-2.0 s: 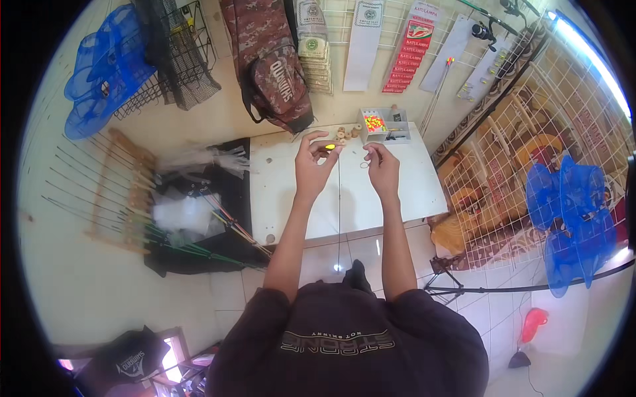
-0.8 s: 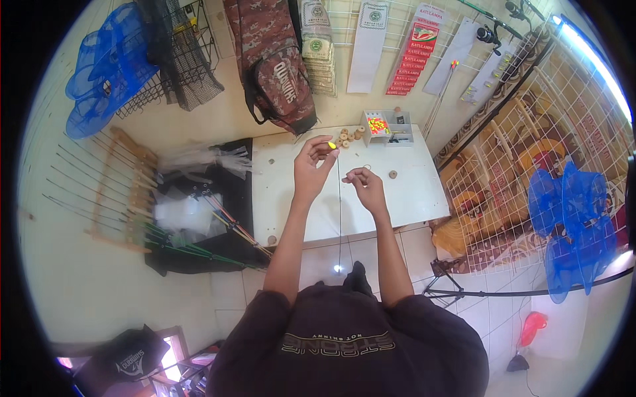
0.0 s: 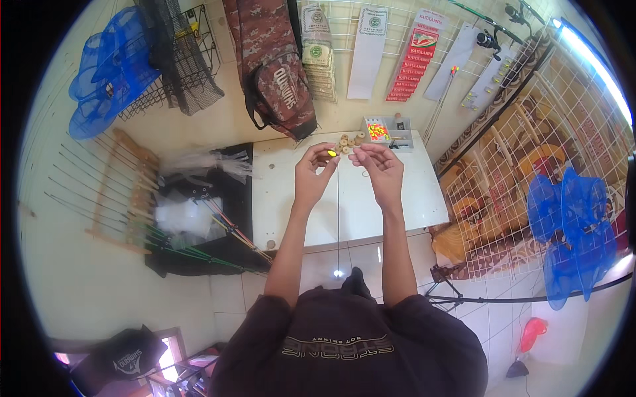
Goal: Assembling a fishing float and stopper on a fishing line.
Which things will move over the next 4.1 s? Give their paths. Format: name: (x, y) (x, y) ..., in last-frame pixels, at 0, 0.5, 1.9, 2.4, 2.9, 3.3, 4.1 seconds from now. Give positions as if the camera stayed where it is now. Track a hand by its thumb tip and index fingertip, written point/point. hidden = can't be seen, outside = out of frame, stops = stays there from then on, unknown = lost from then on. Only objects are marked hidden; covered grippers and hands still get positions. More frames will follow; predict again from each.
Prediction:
small yellow fishing float: (331, 153) (326, 156) (331, 165) (329, 165) (329, 165) (327, 161) (312, 146)
left hand: (336, 160)/(332, 147) (334, 161)/(318, 144) (339, 168)/(329, 147) (338, 166)/(328, 150) (338, 165)/(327, 149) (332, 165)/(327, 155) (321, 149)/(319, 143)
right hand: (362, 153)/(362, 146) (366, 144)/(364, 140) (349, 160)/(353, 157) (352, 165)/(354, 177) (348, 169)/(345, 153) (348, 164)/(347, 160) (354, 149)/(352, 149)

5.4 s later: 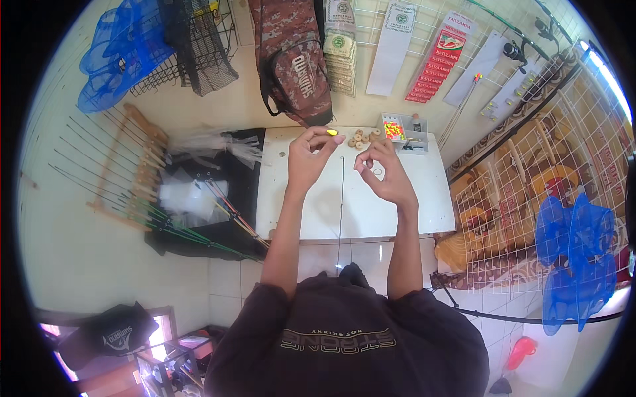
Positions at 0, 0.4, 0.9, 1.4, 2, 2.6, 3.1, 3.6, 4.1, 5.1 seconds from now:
small yellow fishing float: (332, 132) (336, 133) (353, 142) (355, 147) hidden hidden (359, 131) (354, 130) (353, 133) (343, 139)
left hand: (337, 139)/(331, 134) (341, 141)/(338, 139) (339, 141)/(337, 138) (340, 140)/(338, 138) (339, 141)/(336, 138) (341, 143)/(336, 139) (341, 142)/(337, 135) (347, 145)/(347, 141) (345, 145)/(340, 133) (344, 146)/(335, 126)
right hand: (361, 170)/(363, 168) (352, 161)/(356, 159) (353, 168)/(355, 164) (351, 168)/(355, 165) (349, 159)/(355, 157) (350, 156)/(353, 153) (363, 139)/(368, 128) (366, 130)/(364, 124) (364, 129)/(362, 122) (354, 142)/(347, 133)

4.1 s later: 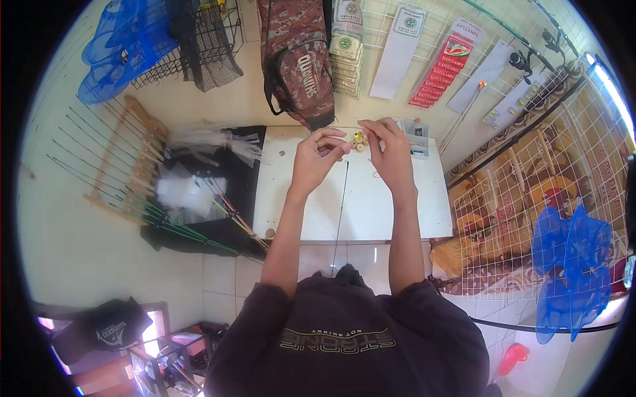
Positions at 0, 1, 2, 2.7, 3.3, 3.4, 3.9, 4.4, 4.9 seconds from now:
small yellow fishing float: (356, 136) (346, 142) hidden (342, 150) (344, 156) hidden hidden hidden hidden
left hand: (347, 148)/(343, 136) (346, 149)/(338, 128) (345, 145)/(343, 129) (344, 144)/(343, 141) (348, 144)/(348, 131) (352, 147)/(353, 135) (347, 151)/(348, 151) (343, 144)/(342, 145) (349, 144)/(348, 142)
right hand: (368, 133)/(366, 125) (356, 145)/(351, 136) (357, 137)/(354, 134) (356, 137)/(354, 133) (364, 130)/(361, 128) (364, 130)/(361, 128) (393, 122)/(388, 120) (395, 129)/(399, 122) (358, 145)/(357, 133)

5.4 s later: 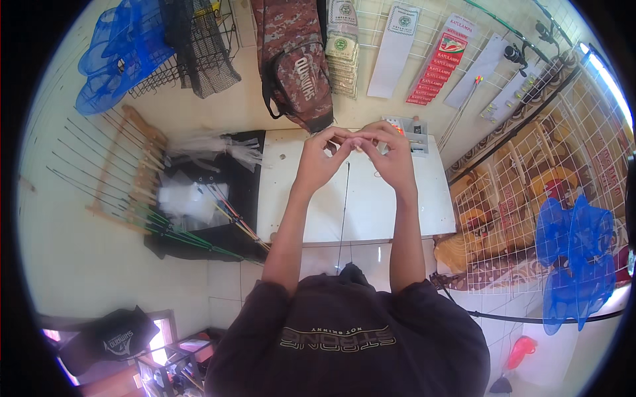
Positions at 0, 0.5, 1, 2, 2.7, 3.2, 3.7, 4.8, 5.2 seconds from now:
small yellow fishing float: hidden hidden hidden (347, 155) hidden hidden (360, 153) hidden hidden
left hand: (353, 142)/(352, 140) (352, 153)/(352, 146) (352, 159)/(351, 151) (356, 159)/(359, 154) (355, 156)/(354, 145) (357, 157)/(359, 154) (354, 160)/(356, 158) (354, 147)/(355, 151) (351, 146)/(350, 141)
right hand: (360, 142)/(356, 135) (367, 133)/(364, 128) (371, 129)/(369, 124) (371, 129)/(370, 124) (372, 129)/(372, 123) (370, 129)/(369, 125) (373, 128)/(372, 123) (401, 123)/(397, 112) (399, 128)/(397, 122)

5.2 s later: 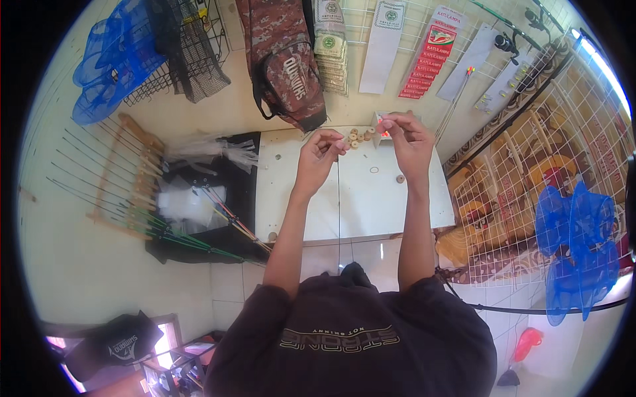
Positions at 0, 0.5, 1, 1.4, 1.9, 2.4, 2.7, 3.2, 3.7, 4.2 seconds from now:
right hand: (388, 121)/(386, 115) (364, 146)/(363, 138) (360, 149)/(361, 144) (370, 155)/(364, 144) (369, 155)/(363, 141) (369, 154)/(362, 139) (367, 152)/(361, 140) (363, 156)/(356, 144) (360, 156)/(351, 151) (362, 164)/(346, 154)

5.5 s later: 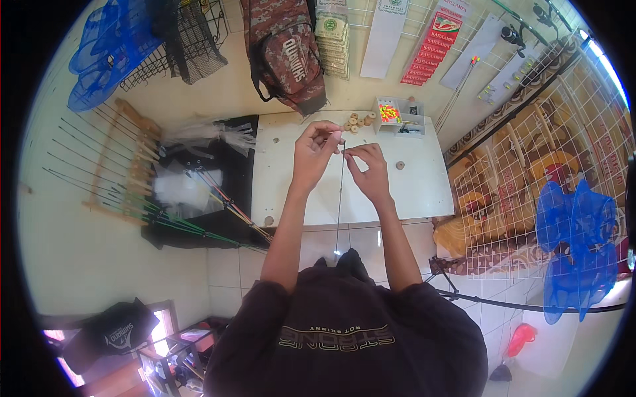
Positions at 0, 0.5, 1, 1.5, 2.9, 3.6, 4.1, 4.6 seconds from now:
small yellow fishing float: hidden (335, 134) (339, 135) (323, 138) (330, 128) (327, 120) (322, 118) (318, 123)
left hand: (338, 135)/(337, 128) (340, 140)/(335, 128) (342, 143)/(335, 124) (334, 143)/(327, 126) (335, 144)/(328, 125) (335, 177)/(336, 174) (330, 179)/(330, 176) (327, 182)/(328, 180)
right hand: (349, 158)/(347, 153) (343, 163)/(343, 161) (337, 169)/(337, 165) (338, 173)/(337, 170) (340, 178)/(339, 175) (344, 181)/(344, 178) (342, 184)/(341, 182) (339, 185)/(339, 182)

